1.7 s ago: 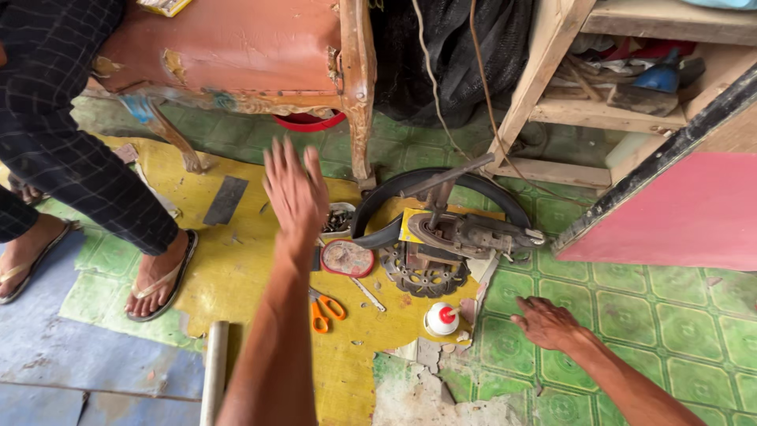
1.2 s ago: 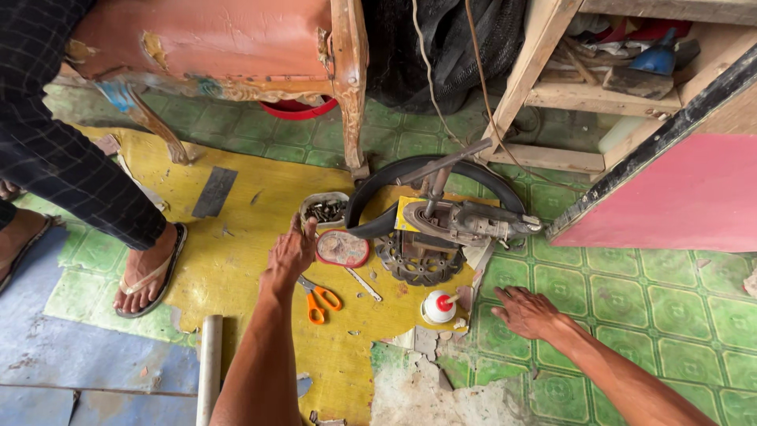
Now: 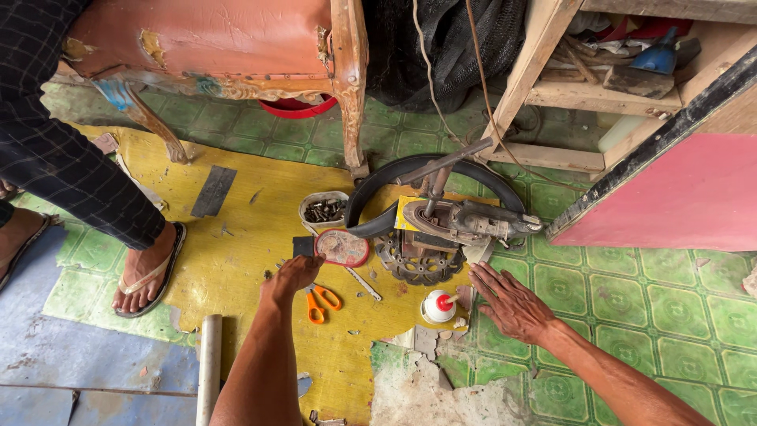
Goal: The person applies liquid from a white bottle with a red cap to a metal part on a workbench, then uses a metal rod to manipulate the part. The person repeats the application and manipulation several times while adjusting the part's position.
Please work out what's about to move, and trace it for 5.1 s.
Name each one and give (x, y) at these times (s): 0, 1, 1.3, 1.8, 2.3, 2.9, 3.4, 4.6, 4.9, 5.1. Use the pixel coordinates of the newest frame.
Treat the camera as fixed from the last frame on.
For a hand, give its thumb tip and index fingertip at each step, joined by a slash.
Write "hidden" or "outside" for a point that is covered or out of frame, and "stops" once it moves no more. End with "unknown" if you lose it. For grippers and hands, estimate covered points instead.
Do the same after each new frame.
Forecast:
white bottle with red cap: (439, 306) (439, 306) (439, 306) (439, 306) (439, 306) (437, 308) (436, 300) (439, 288) stops
left hand: (329, 249)/(320, 266) (331, 250)/(324, 264) (334, 257)/(320, 260) (328, 269)/(314, 257) (332, 271)/(318, 259) stops
right hand: (480, 308)/(468, 270) (462, 297)/(451, 263) (496, 319)/(476, 288) (485, 294)/(462, 254) (430, 336)/(438, 278) (420, 324)/(428, 289) (428, 293)/(422, 299) (440, 273)/(429, 283) stops

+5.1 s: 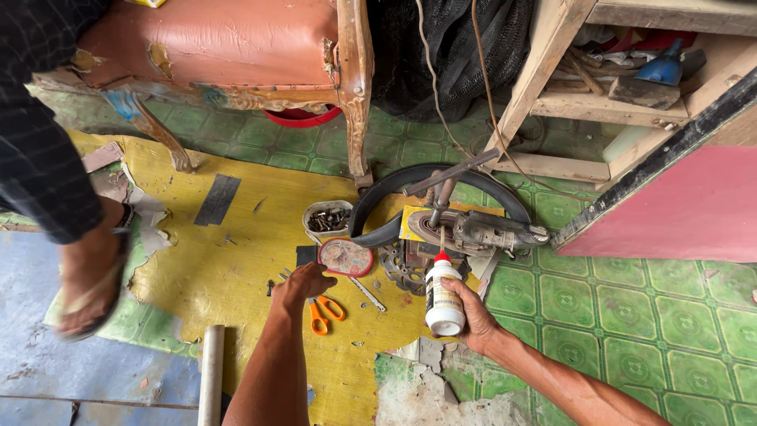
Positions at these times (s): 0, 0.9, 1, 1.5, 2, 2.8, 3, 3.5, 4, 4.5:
white bottle with red cap: (444, 298) (435, 326) (434, 323) (442, 330) stops
left hand: (341, 278)/(327, 262) (342, 278)/(328, 261) (339, 279)/(327, 263) (342, 278)/(328, 263) (340, 280)/(327, 264) (430, 160)/(418, 150) (451, 177)/(444, 167) (442, 179)/(444, 170) (446, 180)/(440, 175) (449, 177)/(434, 177)
right hand: (445, 281)/(433, 292) (423, 346)/(433, 309) (421, 344)/(430, 303) (429, 351)/(437, 304) (434, 362)/(443, 296) (545, 321)/(540, 292) (537, 325)/(531, 298) (515, 328)/(506, 303) (515, 328)/(508, 306) (509, 335)/(501, 311)

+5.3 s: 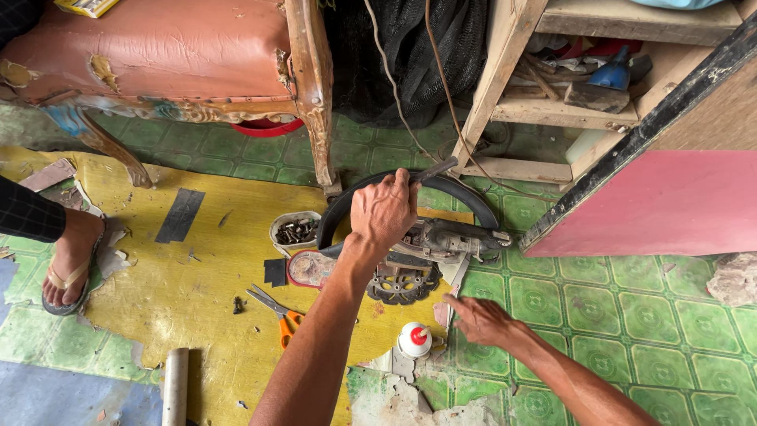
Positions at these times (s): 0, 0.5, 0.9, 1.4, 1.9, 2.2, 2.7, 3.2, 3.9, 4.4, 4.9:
white bottle with red cap: (414, 340) (414, 340) (414, 340) (411, 341) (417, 322) (418, 321) (423, 313) (422, 311) (418, 328) (419, 334) (422, 335)
left hand: (415, 184)/(401, 187) (415, 184)/(401, 185) (417, 183)/(401, 185) (415, 186)/(400, 188) (418, 184)/(403, 186) (419, 183)/(404, 184) (419, 183)/(405, 183) (419, 183)/(404, 183) (418, 184)/(404, 185) (401, 186)/(391, 187) (390, 187)/(385, 190)
right hand: (455, 326)/(442, 295) (461, 332)/(441, 296) (430, 380)/(417, 328) (396, 369)/(402, 326) (404, 337)/(407, 316) (407, 323)/(405, 322) (419, 301)/(409, 308) (419, 301)/(409, 304) (404, 337)/(408, 323) (410, 355)/(415, 313) (498, 330)/(479, 304)

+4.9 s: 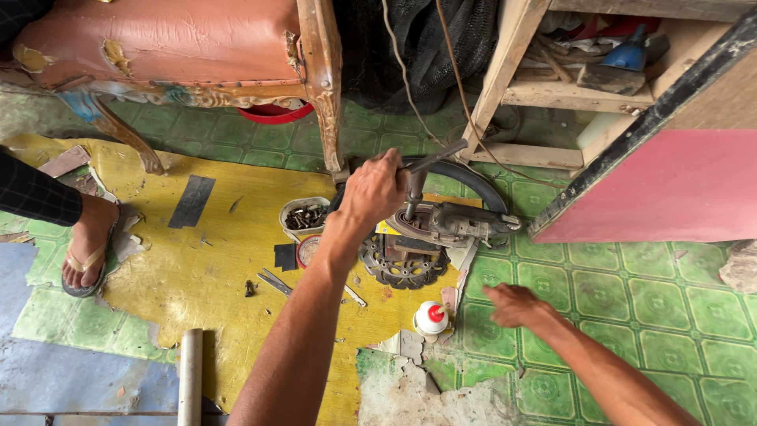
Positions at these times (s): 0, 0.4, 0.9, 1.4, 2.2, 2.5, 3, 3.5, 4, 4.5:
left hand: (399, 171)/(394, 174) (413, 169)/(394, 182) (419, 167)/(395, 185) (418, 167)/(395, 185) (418, 166)/(397, 185) (418, 165)/(396, 185) (418, 167)/(397, 185) (422, 172)/(398, 184) (421, 170)/(401, 181) (415, 167)/(407, 172)
right hand: (506, 315)/(487, 290) (539, 303)/(539, 279) (588, 301)/(584, 280) (547, 295)/(548, 272) (564, 300)/(566, 278) (564, 302)/(566, 278) (571, 301)/(573, 278) (580, 303)/(584, 282) (577, 302)/(579, 281) (567, 301)/(568, 279)

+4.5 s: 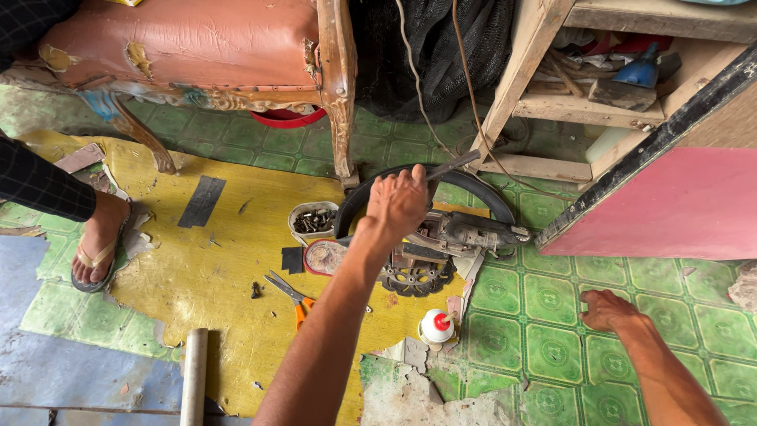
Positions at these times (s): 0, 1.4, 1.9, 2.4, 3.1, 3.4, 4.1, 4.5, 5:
white bottle with red cap: (436, 325) (436, 325) (435, 325) (430, 321) (422, 312) (414, 307) (411, 301) stops
right hand: (573, 315)/(574, 292) (521, 328)/(518, 298) (413, 354)/(427, 299) (410, 341)/(418, 299) (404, 319)/(412, 305) (398, 306)/(400, 307) (397, 292)/(397, 299) (396, 291)/(394, 296) (392, 300)/(395, 302)

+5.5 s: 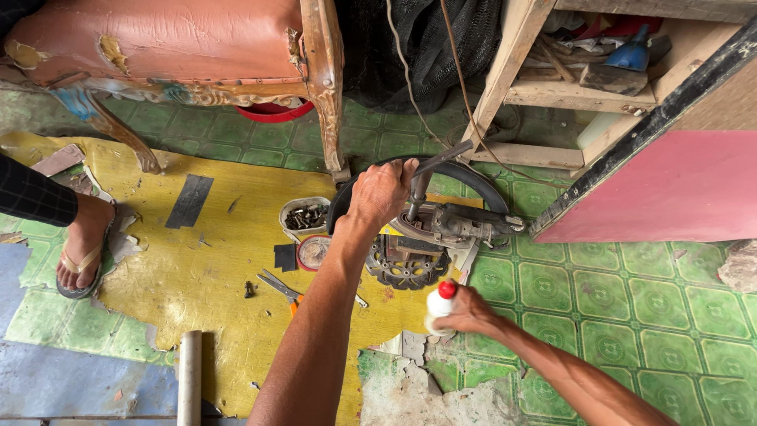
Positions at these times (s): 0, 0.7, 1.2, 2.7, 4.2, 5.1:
white bottle with red cap: (441, 309) (479, 307) stops
left hand: (414, 161)/(400, 182) (389, 174)/(377, 181) (399, 178)/(376, 194) (399, 176)/(384, 194) (398, 177)/(377, 203) (399, 177)/(376, 204)
right hand: (422, 288)/(423, 281) (531, 319)/(529, 297) (551, 300)/(552, 280) (548, 300)/(549, 282) (543, 299)/(543, 281) (541, 299)/(541, 281)

